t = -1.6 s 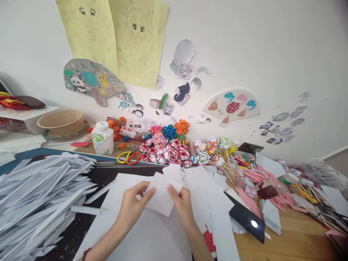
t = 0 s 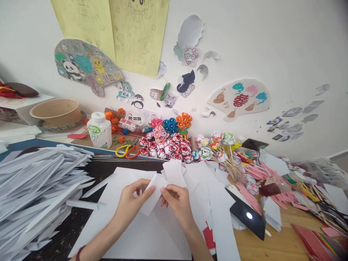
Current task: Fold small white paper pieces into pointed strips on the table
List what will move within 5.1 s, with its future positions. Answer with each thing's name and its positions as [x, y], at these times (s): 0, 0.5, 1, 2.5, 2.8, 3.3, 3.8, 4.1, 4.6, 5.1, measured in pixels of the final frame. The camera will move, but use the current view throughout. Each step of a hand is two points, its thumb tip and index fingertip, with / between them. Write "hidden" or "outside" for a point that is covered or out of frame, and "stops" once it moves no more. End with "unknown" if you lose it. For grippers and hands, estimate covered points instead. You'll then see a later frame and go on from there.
small white paper piece: [154, 194] [154, 194] [148, 204] [154, 223] [154, 223] [157, 212] [164, 195] [171, 185] [157, 193] [152, 203]
left hand: [154, 186]/[156, 187] [155, 187]/[157, 187] [151, 183]/[151, 190] [158, 197]/[153, 207] [158, 196]/[151, 204] [156, 196]/[152, 202] [154, 194]/[152, 202] [147, 192]/[147, 195] [150, 187]/[150, 189] [150, 191]/[150, 197]
right hand: [163, 188]/[161, 198] [163, 188]/[161, 198] [161, 192]/[158, 204] [161, 193]/[161, 198] [164, 194]/[163, 199] [166, 188]/[166, 194] [173, 175]/[174, 180] [182, 173]/[182, 179] [168, 177]/[169, 181] [154, 196]/[152, 197]

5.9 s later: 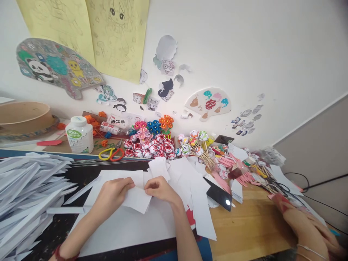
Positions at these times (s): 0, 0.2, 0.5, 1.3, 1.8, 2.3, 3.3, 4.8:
small white paper piece: [137, 199] [123, 180] [134, 181] [137, 189] [139, 191] [137, 194] [132, 192] [102, 192]
left hand: [130, 184]/[132, 189] [116, 172]/[116, 174] [126, 175]/[126, 179] [138, 182]/[136, 188] [140, 184]/[141, 186] [138, 181]/[135, 187] [130, 177]/[130, 180] [92, 178]/[95, 178]
right hand: [147, 192]/[144, 193] [156, 182]/[155, 185] [150, 176]/[146, 175] [146, 178]/[145, 180] [146, 178]/[150, 188] [144, 181]/[146, 190] [177, 210]/[179, 201] unknown

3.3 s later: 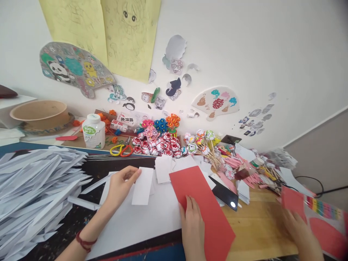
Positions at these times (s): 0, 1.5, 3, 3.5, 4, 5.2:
small white paper piece: [143, 186] [118, 182] [153, 179] [154, 176] [150, 173] [152, 172]
large red paper sheet: [202, 214] hidden [147, 214] stops
left hand: [141, 171]/[140, 174] [110, 170]/[111, 169] [152, 176]/[151, 184] [152, 175]/[153, 181] [150, 173]/[148, 178] [148, 172]/[148, 177]

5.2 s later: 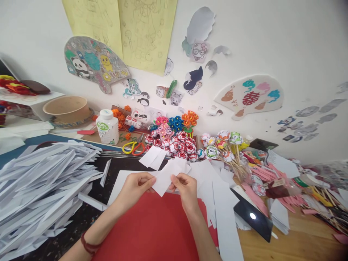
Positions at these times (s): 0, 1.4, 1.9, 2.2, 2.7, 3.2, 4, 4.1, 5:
small white paper piece: [163, 180] [161, 201] [164, 208] [166, 212] [166, 211] [154, 192] [155, 182] [155, 183] [160, 212]
left hand: [158, 179]/[158, 185] [155, 186]/[154, 193] [155, 189]/[156, 196] [155, 191]/[157, 198] [154, 190]/[155, 197] [144, 179]/[144, 185] [144, 172]/[145, 174] [147, 174]/[148, 176] [155, 186]/[156, 194]
right hand: [172, 175]/[173, 183] [163, 188]/[161, 190] [161, 191]/[158, 194] [161, 192]/[158, 196] [163, 193]/[161, 197] [172, 190]/[170, 193] [170, 178]/[169, 183] [170, 178]/[169, 183] [158, 190]/[157, 195]

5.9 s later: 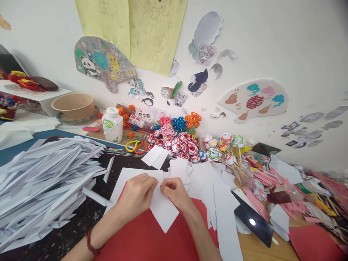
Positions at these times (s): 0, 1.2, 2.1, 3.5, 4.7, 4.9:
small white paper piece: [164, 208] [164, 195] [169, 198] [164, 195] [163, 192] [165, 202]
left hand: [153, 183]/[155, 190] [155, 186]/[155, 192] [158, 184]/[165, 179] [158, 186]/[160, 191] [160, 182]/[159, 186] [163, 187]/[161, 191]
right hand: [163, 190]/[162, 194] [175, 179]/[173, 185] [179, 179]/[179, 184] [176, 184]/[171, 189] [174, 184]/[173, 187] [170, 189]/[167, 193]

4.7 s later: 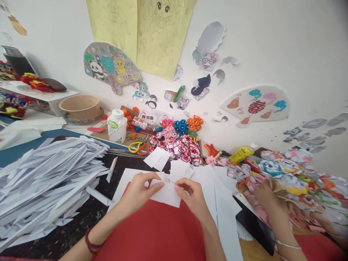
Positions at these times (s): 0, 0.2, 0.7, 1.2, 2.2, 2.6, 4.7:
small white paper piece: [166, 193] [168, 203] [170, 209] [159, 179] [166, 197] [163, 204] [164, 195]
left hand: [163, 183]/[161, 187] [165, 188]/[163, 193] [167, 190]/[164, 197] [150, 169]/[149, 174] [166, 185]/[171, 183] [167, 188]/[167, 189] [163, 178]/[161, 182]
right hand: [177, 185]/[176, 189] [172, 191]/[169, 195] [173, 197]/[173, 201] [182, 181]/[177, 184] [178, 185]/[176, 188] [172, 189]/[169, 192] [172, 183]/[169, 185]

